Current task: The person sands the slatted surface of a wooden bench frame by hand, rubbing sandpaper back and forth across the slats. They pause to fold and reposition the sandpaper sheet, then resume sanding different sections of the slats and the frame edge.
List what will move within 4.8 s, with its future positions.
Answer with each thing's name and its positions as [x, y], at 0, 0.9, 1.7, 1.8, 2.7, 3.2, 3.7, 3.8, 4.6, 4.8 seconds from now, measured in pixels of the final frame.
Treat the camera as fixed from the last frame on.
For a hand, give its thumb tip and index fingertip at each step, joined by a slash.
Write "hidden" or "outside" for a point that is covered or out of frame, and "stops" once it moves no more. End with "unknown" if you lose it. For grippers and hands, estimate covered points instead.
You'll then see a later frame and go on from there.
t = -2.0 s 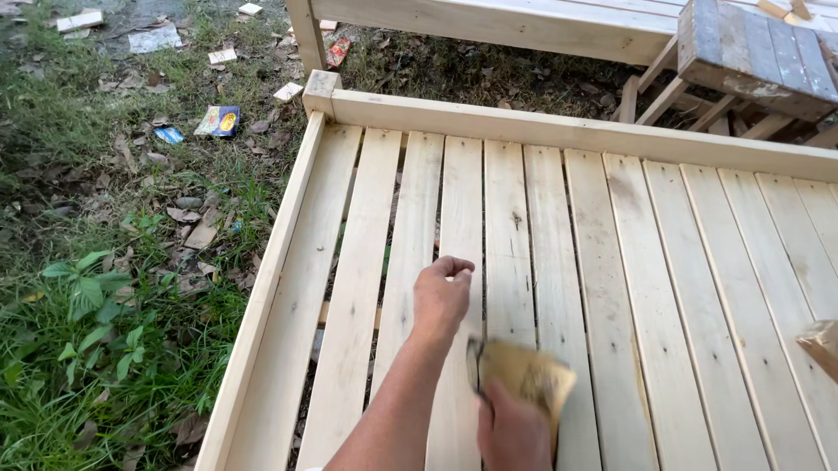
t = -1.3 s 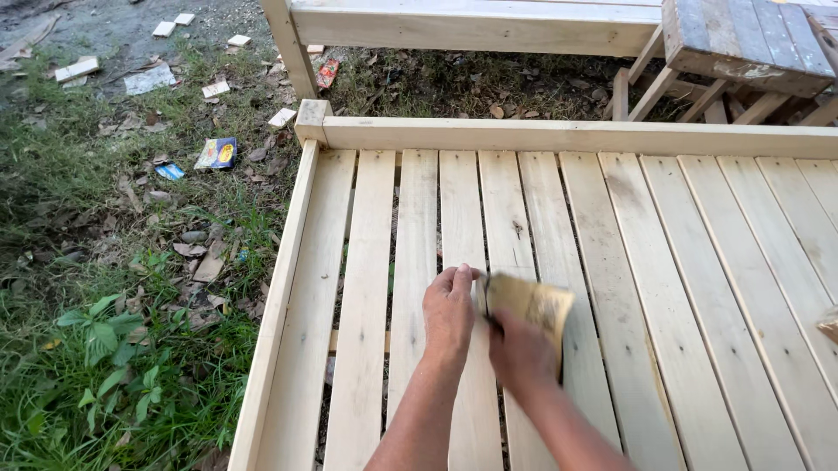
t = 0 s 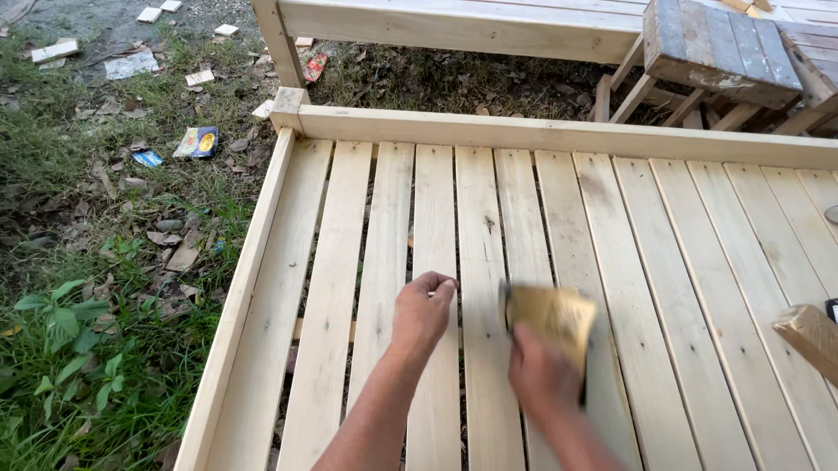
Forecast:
tan-backed sandpaper sheet: [550, 327] [545, 323] [559, 354] [555, 316] [563, 366] [554, 330] [552, 315] [556, 336] [542, 269] [555, 341]
left hand: [450, 281]/[451, 286] [455, 295]/[460, 294] [489, 282]/[482, 272] [485, 282]/[479, 269] [455, 301]/[470, 281] [456, 307]/[472, 284] [456, 308]/[473, 285] stops
right hand: [518, 343]/[520, 342] [516, 344]/[516, 336] [525, 380]/[529, 357] [514, 326]/[520, 299] [516, 365]/[514, 345] [518, 339]/[507, 313] [514, 323]/[508, 302] [515, 345]/[509, 321] [507, 278]/[503, 274] [514, 346]/[510, 327]

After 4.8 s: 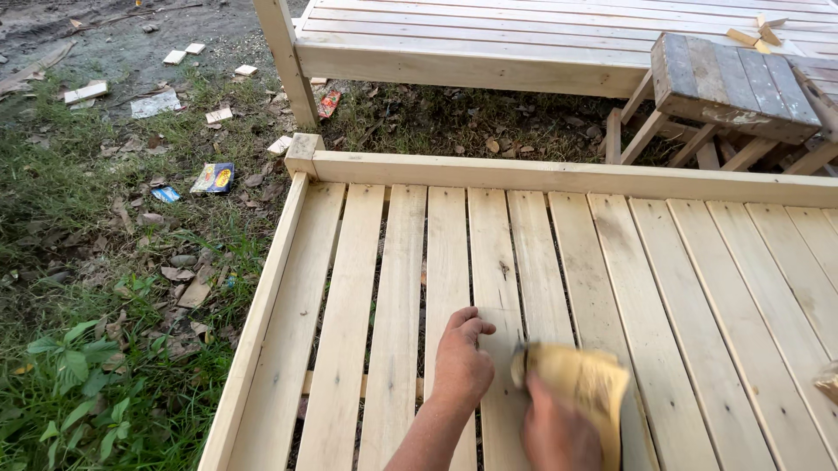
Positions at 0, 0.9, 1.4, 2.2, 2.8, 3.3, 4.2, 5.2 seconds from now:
tan-backed sandpaper sheet: [577, 386] [561, 304] [562, 328] [573, 399] [572, 377] [632, 421] [555, 408] [649, 376]
left hand: [471, 356]/[490, 332] [468, 357]/[487, 334] [469, 360]/[488, 335] [466, 360]/[485, 336] [468, 352]/[487, 330] [485, 347]/[497, 324] [486, 349]/[503, 328] [487, 343]/[505, 324]
right hand: [534, 390]/[529, 369] [525, 314]/[518, 307] [523, 338]/[520, 334] [533, 414]/[525, 386] [531, 382]/[530, 367] [592, 412]/[594, 411] [553, 389]/[555, 393] [577, 379]/[615, 346]

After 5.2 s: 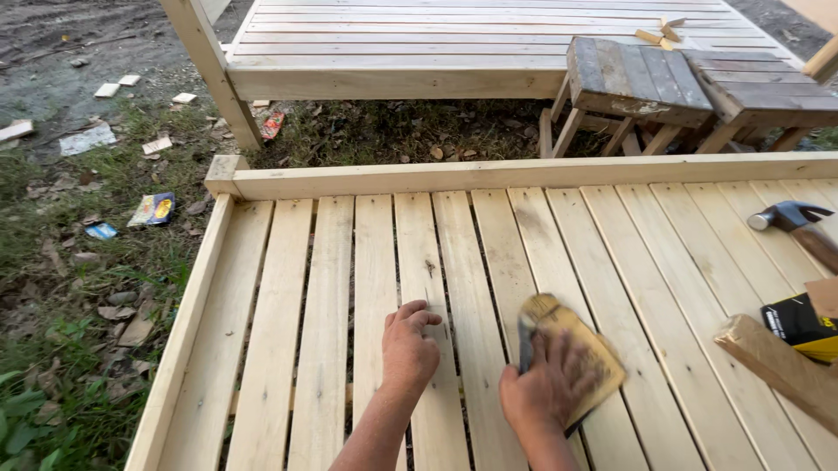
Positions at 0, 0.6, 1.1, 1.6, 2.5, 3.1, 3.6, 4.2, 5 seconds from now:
tan-backed sandpaper sheet: [575, 356] [614, 318] [588, 315] [592, 310] [546, 330] [503, 333] [540, 333] [522, 318] [525, 298]
left hand: [419, 343]/[436, 322] [426, 334]/[440, 319] [415, 325]/[428, 315] [413, 316]/[423, 307] [411, 323]/[423, 315] [412, 321]/[424, 312] [414, 321]/[427, 315] [464, 320]/[457, 296] [448, 303]/[439, 287]
right hand: [511, 368]/[543, 331] [571, 328]/[607, 305] [597, 326]/[606, 330] [539, 324]/[559, 279] [541, 356]/[542, 331] [506, 382]/[476, 334] [527, 371]/[498, 330] [505, 342]/[490, 316] [506, 334]/[502, 299]

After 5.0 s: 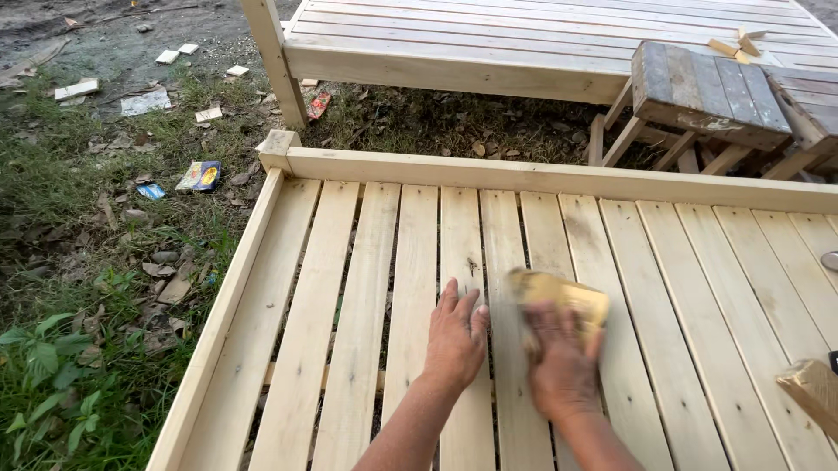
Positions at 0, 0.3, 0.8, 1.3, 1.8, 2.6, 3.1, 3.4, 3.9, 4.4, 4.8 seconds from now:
tan-backed sandpaper sheet: [560, 314] [707, 354] [597, 390] [585, 356] [579, 335] [550, 371] [514, 387] [506, 325] [520, 308] [570, 337] [538, 403]
left hand: [482, 309]/[473, 292] [479, 308]/[476, 297] [479, 308]/[478, 299] [481, 313]/[480, 305] [483, 315]/[483, 308] [477, 305]/[480, 306] [453, 292]/[444, 280] [435, 285]/[430, 274] [424, 281]/[424, 272] [437, 289]/[440, 283] [446, 294]/[450, 290]
right hand: [536, 348]/[537, 311] [679, 392]/[685, 338] [555, 436]/[545, 376] [546, 390]/[541, 346] [547, 364]/[539, 329] [514, 416]/[503, 371] [464, 433]/[456, 397] [474, 369]/[462, 324] [481, 342]/[477, 305] [523, 366]/[524, 330] [488, 414]/[486, 401]

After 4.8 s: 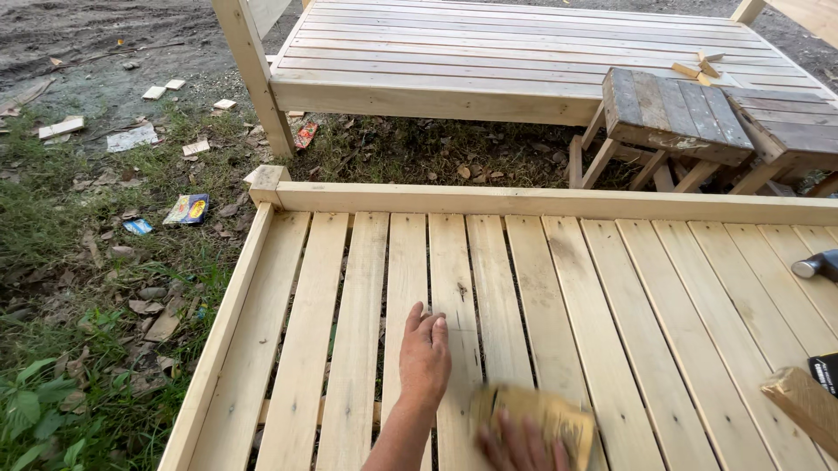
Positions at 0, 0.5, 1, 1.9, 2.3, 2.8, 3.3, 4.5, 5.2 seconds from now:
tan-backed sandpaper sheet: [534, 425] [539, 422] [551, 416] [533, 349] [538, 376] [538, 368] [542, 386] [587, 390] [588, 391]
left hand: [437, 320]/[442, 316] [441, 322]/[445, 319] [439, 318]/[447, 317] [443, 339]/[449, 322] [443, 350]/[451, 323] [445, 353]/[454, 324] [447, 350]/[456, 325] [478, 346]/[480, 335] [479, 367]/[481, 364]
right hand: [485, 440]/[483, 427] [489, 442]/[489, 417] [507, 422]/[505, 397] [493, 365]/[487, 353] [487, 386]/[489, 364] [488, 379]/[489, 362] [496, 403]/[494, 382] [538, 400]/[537, 384] [533, 392]/[539, 383]

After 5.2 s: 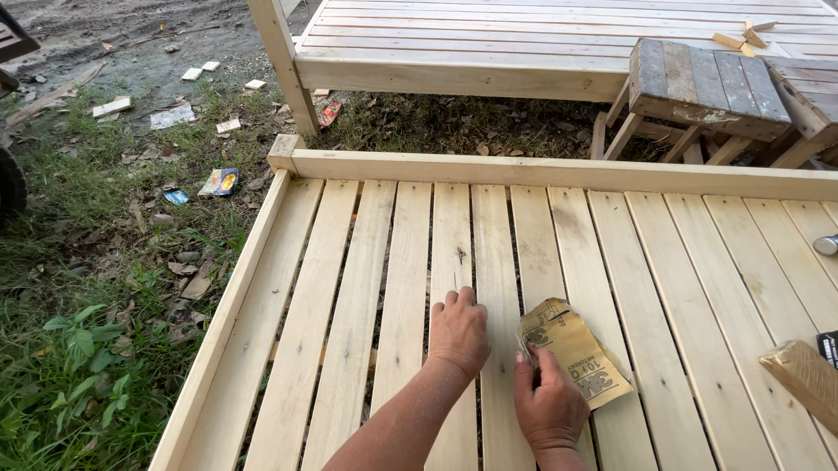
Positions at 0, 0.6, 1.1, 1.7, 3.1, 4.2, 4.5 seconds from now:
tan-backed sandpaper sheet: [576, 356] [572, 354] [599, 368] [668, 391] stops
tan-backed sandpaper sheet: hidden hidden [534, 357] [551, 334] [503, 349] [499, 251] [499, 249]
left hand: [473, 330]/[476, 329] [505, 329]/[498, 333] [491, 334]/[498, 336] [489, 309]/[489, 303] [494, 324]/[493, 311] [443, 288]/[450, 287] [442, 286]/[450, 285]
right hand: [524, 356]/[532, 350] [511, 360]/[529, 353] [570, 366]/[580, 367] [506, 357]/[522, 330] [520, 365]/[508, 315] [482, 295]/[496, 288] [487, 292]/[500, 283]

